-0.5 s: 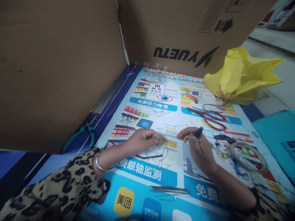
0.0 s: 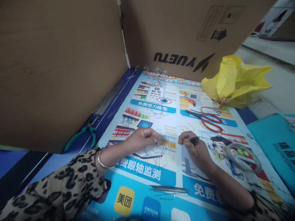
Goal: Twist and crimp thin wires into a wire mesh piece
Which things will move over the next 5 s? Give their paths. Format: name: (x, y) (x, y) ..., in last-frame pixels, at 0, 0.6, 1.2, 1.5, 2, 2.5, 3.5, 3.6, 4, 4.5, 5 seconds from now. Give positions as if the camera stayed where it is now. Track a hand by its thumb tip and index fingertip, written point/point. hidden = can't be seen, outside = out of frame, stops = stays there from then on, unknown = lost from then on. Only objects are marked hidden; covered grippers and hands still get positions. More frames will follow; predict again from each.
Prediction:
black-nosed pliers with yellow handles: (193, 141) (176, 141) (172, 142) (173, 142) (174, 143) (173, 144) (173, 144) (173, 144) (176, 146) (174, 146) (173, 146)
thin wire mesh piece: (162, 150) (161, 153) (161, 153) (162, 153) (163, 152) (163, 153) stops
left hand: (159, 141)/(158, 140) (157, 144)/(159, 146) (156, 143)/(159, 146) (156, 142)/(159, 145) (158, 142)/(159, 143) (158, 144)/(159, 147) (157, 143)/(159, 147) (158, 143)/(159, 147) (159, 146)/(161, 148) stops
right hand: (183, 139)/(180, 142) (173, 144)/(177, 135) (178, 138)/(175, 136) (178, 139)/(178, 141) (169, 146)/(178, 147) (175, 145)/(178, 142) (178, 141)/(177, 143) (177, 142)/(177, 144) (171, 147)/(178, 150) (179, 143)/(179, 145) (179, 143)/(178, 145)

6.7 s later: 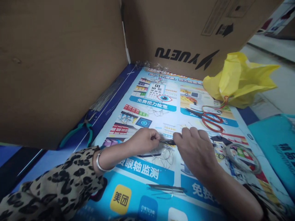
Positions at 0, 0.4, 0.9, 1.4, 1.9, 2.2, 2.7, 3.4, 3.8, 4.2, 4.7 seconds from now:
black-nosed pliers with yellow handles: (172, 142) (172, 140) (172, 140) (172, 141) (173, 139) (183, 139) (176, 139) (176, 129) (183, 132) (185, 137) (179, 151)
left hand: (157, 142)/(158, 145) (156, 140)/(157, 143) (156, 140)/(157, 143) (156, 141)/(157, 143) (157, 141)/(158, 143) (156, 138)/(157, 140) (157, 139)/(158, 142) (158, 140)/(158, 144) (158, 139)/(159, 142) (157, 139)/(158, 137) (155, 138)/(156, 139)
right hand: (182, 138)/(180, 142) (179, 137)/(178, 138) (178, 136)/(177, 138) (178, 137)/(177, 138) (178, 137)/(175, 139) (177, 139)/(177, 142) (166, 138)/(170, 144) (165, 134)/(166, 137) (169, 135)/(170, 137) (173, 138)/(171, 139) (176, 142)/(169, 142)

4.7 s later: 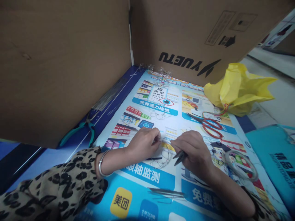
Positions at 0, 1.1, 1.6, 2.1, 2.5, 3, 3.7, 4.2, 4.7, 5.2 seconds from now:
black-nosed pliers with yellow handles: (182, 156) (183, 142) (185, 138) (173, 163) (170, 166) (168, 169) (167, 172) (167, 172) (169, 172) (174, 160)
thin wire mesh piece: (163, 153) (165, 153) (169, 150) (160, 147) (159, 149) (160, 150) (161, 154) (162, 155) (160, 153) (159, 154)
left hand: (157, 142)/(158, 142) (164, 143)/(165, 135) (169, 134)/(173, 135) (163, 129)/(164, 131) (163, 133)/(163, 135) (162, 133)/(160, 136) (162, 136)/(161, 140) (162, 139)/(162, 142) (160, 136)/(159, 139) (162, 139)/(160, 140)
right hand: (178, 146)/(172, 146) (174, 140)/(173, 139) (177, 136)/(175, 134) (175, 162)/(162, 151) (172, 161)/(166, 157) (171, 160)/(167, 156) (171, 162)/(167, 158) (171, 161)/(167, 158) (173, 161)/(166, 157) (169, 165)/(163, 144)

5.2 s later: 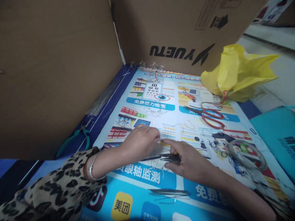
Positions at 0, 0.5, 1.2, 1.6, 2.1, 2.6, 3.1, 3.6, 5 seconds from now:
black-nosed pliers with yellow handles: (173, 158) (173, 158) (172, 158) (174, 156) (174, 146) (174, 148) (174, 143) stops
left hand: (157, 137)/(156, 139) (158, 140)/(156, 143) (159, 138)/(159, 140) (159, 140)/(158, 141) (155, 140)/(159, 143) (156, 142)/(159, 146) (157, 140)/(157, 142) (155, 140)/(156, 143) (157, 138)/(157, 141)
right hand: (168, 164)/(161, 142) (167, 164)/(161, 145) (166, 163)/(161, 143) (168, 160)/(163, 144) (176, 148)/(174, 146) (178, 150)/(175, 147) (166, 145)/(165, 148) (163, 148)/(167, 150) (165, 148)/(173, 149)

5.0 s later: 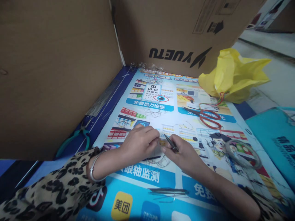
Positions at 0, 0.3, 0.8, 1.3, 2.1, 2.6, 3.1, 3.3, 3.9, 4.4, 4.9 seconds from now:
right hand: (164, 148)/(172, 149) (165, 148)/(172, 148) (167, 148)/(171, 148) (166, 149)/(170, 149) (166, 150)/(164, 145) (167, 151)/(163, 145) (168, 150)/(162, 143) (167, 150)/(162, 143) (167, 151)/(163, 145) stops

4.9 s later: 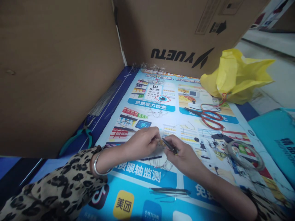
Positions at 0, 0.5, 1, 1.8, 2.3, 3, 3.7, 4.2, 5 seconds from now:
black-nosed pliers with yellow handles: (170, 146) (170, 146) (169, 146) (173, 142) (171, 136) (170, 136) (182, 130) (182, 138) (167, 138)
thin wire mesh piece: (161, 155) (161, 155) (161, 157) (162, 155) (162, 153) (161, 152) (158, 146) (158, 143) (157, 148)
left hand: (154, 140)/(158, 141) (155, 141)/(158, 143) (157, 144)/(159, 145) (157, 138)/(159, 140) (160, 142)/(158, 139) (160, 138)/(157, 138) (155, 133)/(155, 134) (155, 131)/(154, 131) (154, 135)/(157, 134)
right hand: (169, 151)/(163, 146) (169, 151)/(163, 148) (168, 151)/(162, 148) (167, 148)/(164, 146) (167, 143)/(165, 142) (166, 142)/(165, 141) (175, 133)/(169, 127) (177, 140)/(172, 137) (163, 141)/(161, 133)

